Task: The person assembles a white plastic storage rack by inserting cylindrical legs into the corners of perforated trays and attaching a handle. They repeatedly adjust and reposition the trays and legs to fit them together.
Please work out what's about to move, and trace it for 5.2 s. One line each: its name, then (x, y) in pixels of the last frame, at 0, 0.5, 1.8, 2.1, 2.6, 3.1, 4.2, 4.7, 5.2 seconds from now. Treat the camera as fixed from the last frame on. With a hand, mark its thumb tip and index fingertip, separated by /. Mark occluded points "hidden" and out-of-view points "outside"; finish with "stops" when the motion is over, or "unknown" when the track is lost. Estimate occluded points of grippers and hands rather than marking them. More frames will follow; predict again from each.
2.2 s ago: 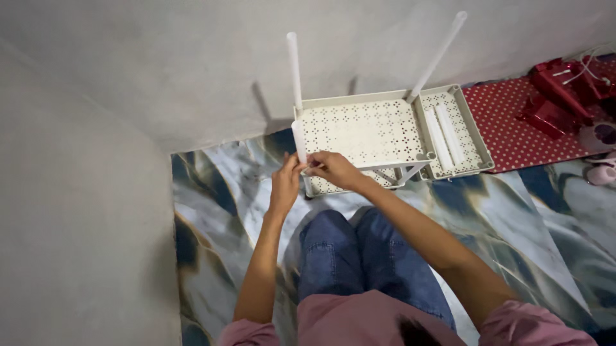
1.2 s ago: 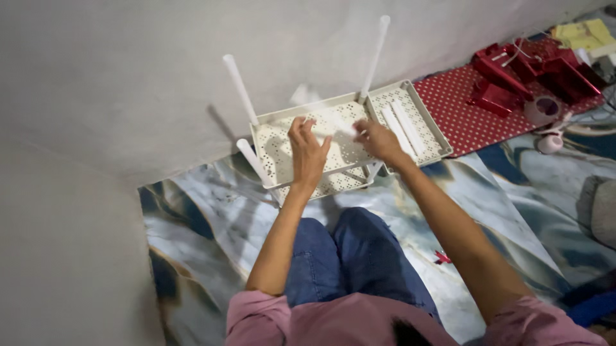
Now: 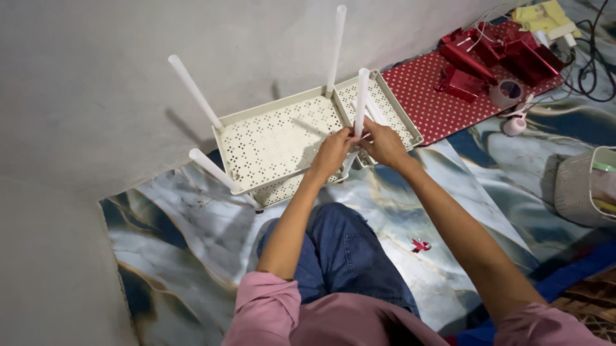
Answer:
white plastic tube leg: (361, 104) (371, 111) (353, 134) stops
cream perforated tray: (379, 113) (379, 113) (379, 113) (380, 124) (382, 122) (420, 106) (288, 56) (261, 102) (258, 107)
left hand: (357, 137)/(355, 134) (358, 141)/(356, 137) (356, 173)/(357, 161) (372, 177)/(374, 156) (372, 180)/(381, 165) (401, 177)/(417, 156) (155, 133)/(183, 129) (166, 179)/(183, 180) (174, 186)/(191, 188)
right hand: (357, 142)/(357, 125) (359, 143)/(358, 132) (396, 132)/(397, 124) (401, 154)/(402, 160) (399, 152)/(395, 155) (436, 147)/(440, 150) (402, 46)/(400, 58) (346, 72)/(348, 77) (337, 72)/(339, 67)

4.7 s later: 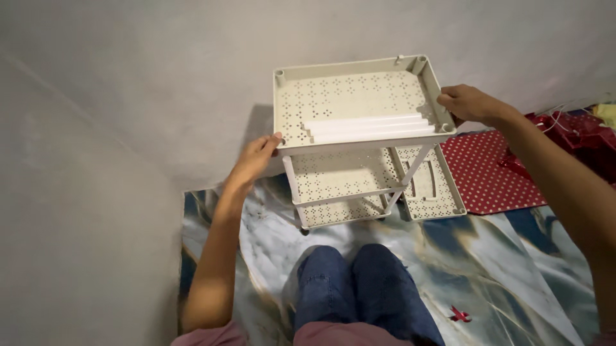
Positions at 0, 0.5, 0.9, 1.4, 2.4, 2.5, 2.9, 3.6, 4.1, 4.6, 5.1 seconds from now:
cream perforated tray: (360, 106) (357, 108) (360, 110) (355, 110) (356, 111) (356, 111) (355, 114) stops
left hand: (277, 135)/(282, 146) (283, 141)/(286, 152) (287, 145)/(288, 153) (280, 143)/(286, 152) (275, 144)/(283, 150) (275, 142)/(283, 149) (368, 159)/(355, 130) (413, 143)/(419, 134) (391, 162)/(398, 141) (284, 171)/(272, 159) (282, 170)/(275, 158)
right hand: (440, 96)/(436, 105) (433, 94)/(431, 95) (432, 108)/(437, 99) (436, 103)/(437, 100) (452, 102)/(444, 111) (452, 104)/(439, 116) (450, 142)/(438, 124) (431, 145)/(428, 134) (423, 130)/(419, 95) (286, 163)/(276, 149) (294, 164)/(278, 147)

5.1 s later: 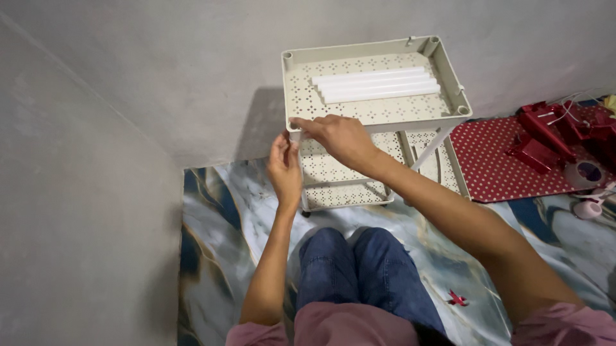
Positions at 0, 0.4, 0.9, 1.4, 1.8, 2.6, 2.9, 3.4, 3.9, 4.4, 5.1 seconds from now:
cream perforated tray: (373, 86) (373, 87) (373, 89) (373, 87) (372, 88) (371, 82) (376, 90) (378, 92) (382, 94) (372, 97) (363, 105)
left hand: (295, 144)/(287, 131) (295, 144)/(287, 130) (297, 144)/(295, 136) (297, 147)/(296, 142) (297, 147)/(297, 143) (273, 133)/(278, 118) (287, 90)/(276, 70) (292, 78)/(291, 69) (291, 78)/(289, 65) (307, 16)/outside (427, 50)/(448, 38)
right hand: (311, 137)/(294, 118) (314, 137)/(293, 118) (314, 141)/(291, 119) (317, 143)/(292, 121) (318, 143)/(291, 123) (308, 138)/(294, 119) (307, 71)/(296, 54) (296, 57)/(292, 54) (300, 53)/(290, 49) (353, 23)/(344, 10) (434, 71)/(429, 56)

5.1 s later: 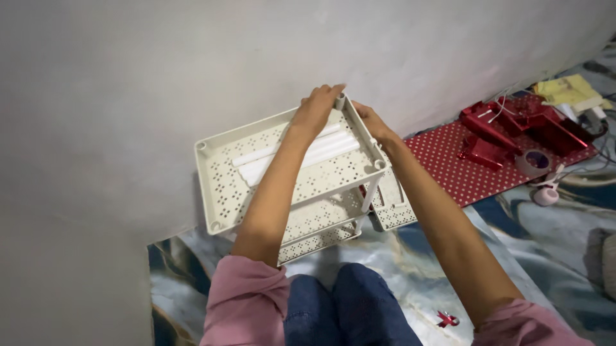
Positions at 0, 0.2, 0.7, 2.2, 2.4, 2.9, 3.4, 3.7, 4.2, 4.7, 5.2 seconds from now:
cream perforated tray: (289, 165) (281, 165) (267, 168) (272, 156) stops
white plastic tube leg: (279, 139) (279, 139) (279, 139) (279, 139) (279, 139) (283, 117) (348, 28) (338, 35) (330, 41) (329, 40) (324, 45)
white wheeled rack base: (318, 226) (312, 227) (299, 236) (313, 215) stops
left hand: (326, 103)/(341, 88) (319, 110)/(344, 99) (321, 120)/(347, 108) (213, 210)/(189, 181) (215, 184)/(197, 159) (261, 120)/(239, 85) (324, 82)/(329, 64) (324, 85)/(329, 76) (323, 88)/(326, 82) (317, 105)/(319, 85) (284, 148)/(287, 133)
right hand: (344, 116)/(337, 103) (345, 125)/(340, 111) (341, 129)/(336, 116) (338, 129)/(335, 107) (327, 119)/(322, 104) (311, 111)/(300, 106) (327, 66)/(334, 51) (331, 72)/(339, 59) (329, 80)/(330, 57) (322, 83)/(332, 67) (311, 93)/(317, 67)

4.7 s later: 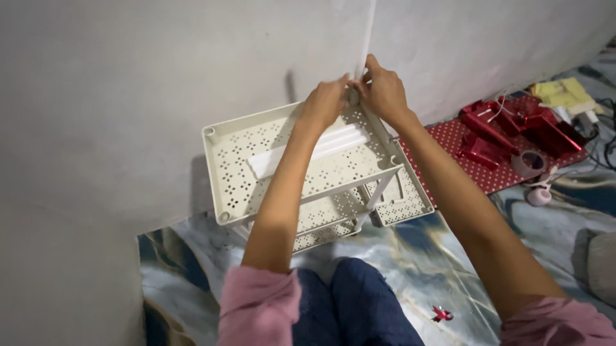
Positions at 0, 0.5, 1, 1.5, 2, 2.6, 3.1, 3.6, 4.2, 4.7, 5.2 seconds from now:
white plastic tube leg: (320, 139) (311, 140) (317, 138) (229, 68) (173, 67) (183, 77) (183, 84) (188, 83) (174, 63) (185, 79) (185, 79)
left hand: (345, 105)/(348, 84) (308, 149)/(312, 133) (313, 138)/(315, 124) (241, 71)/(238, 52) (185, 78)/(176, 61) (194, 85)/(186, 71) (192, 95)/(192, 82) (193, 99)/(197, 89) (194, 103)/(196, 89) (253, 138)/(230, 111) (301, 155)/(309, 136)
right hand: (351, 81)/(363, 66) (346, 93)/(354, 65) (329, 110)/(326, 93) (285, 101)/(284, 85) (204, 116)/(209, 107) (206, 126)/(209, 111) (211, 130)/(208, 111) (213, 129)/(217, 118) (213, 126)/(214, 121) (346, 133)/(329, 124) (353, 146)/(340, 127)

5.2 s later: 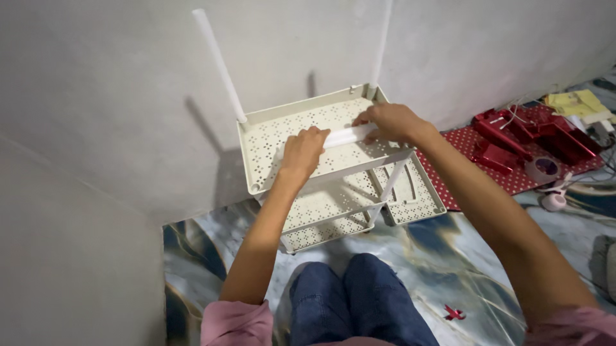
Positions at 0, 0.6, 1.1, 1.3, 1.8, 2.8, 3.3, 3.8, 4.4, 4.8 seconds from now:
white plastic tube leg: (342, 134) (443, 37) (475, 69) (466, 76) (457, 85) (441, 103) stops
white plastic tube leg: (340, 141) (327, 145) (327, 145) (327, 145) (327, 145) (324, 137) (273, 125) (245, 162) (256, 190) (256, 188)
left hand: (320, 148)/(328, 132) (404, 106)/(380, 69) (429, 148)/(432, 114) (425, 147)/(432, 114) (420, 146)/(422, 129) (328, 135)/(332, 119) (272, 123)/(265, 112) (234, 157)/(231, 147) (245, 184)/(244, 170) (245, 186)/(246, 177)
right hand: (368, 142)/(357, 124) (412, 98)/(400, 102) (431, 140)/(428, 130) (431, 138)/(432, 127) (424, 136)/(427, 125) (396, 164)/(415, 149) (297, 161)/(292, 141) (250, 197)/(253, 190) (255, 200)/(248, 182) (256, 204)/(250, 191)

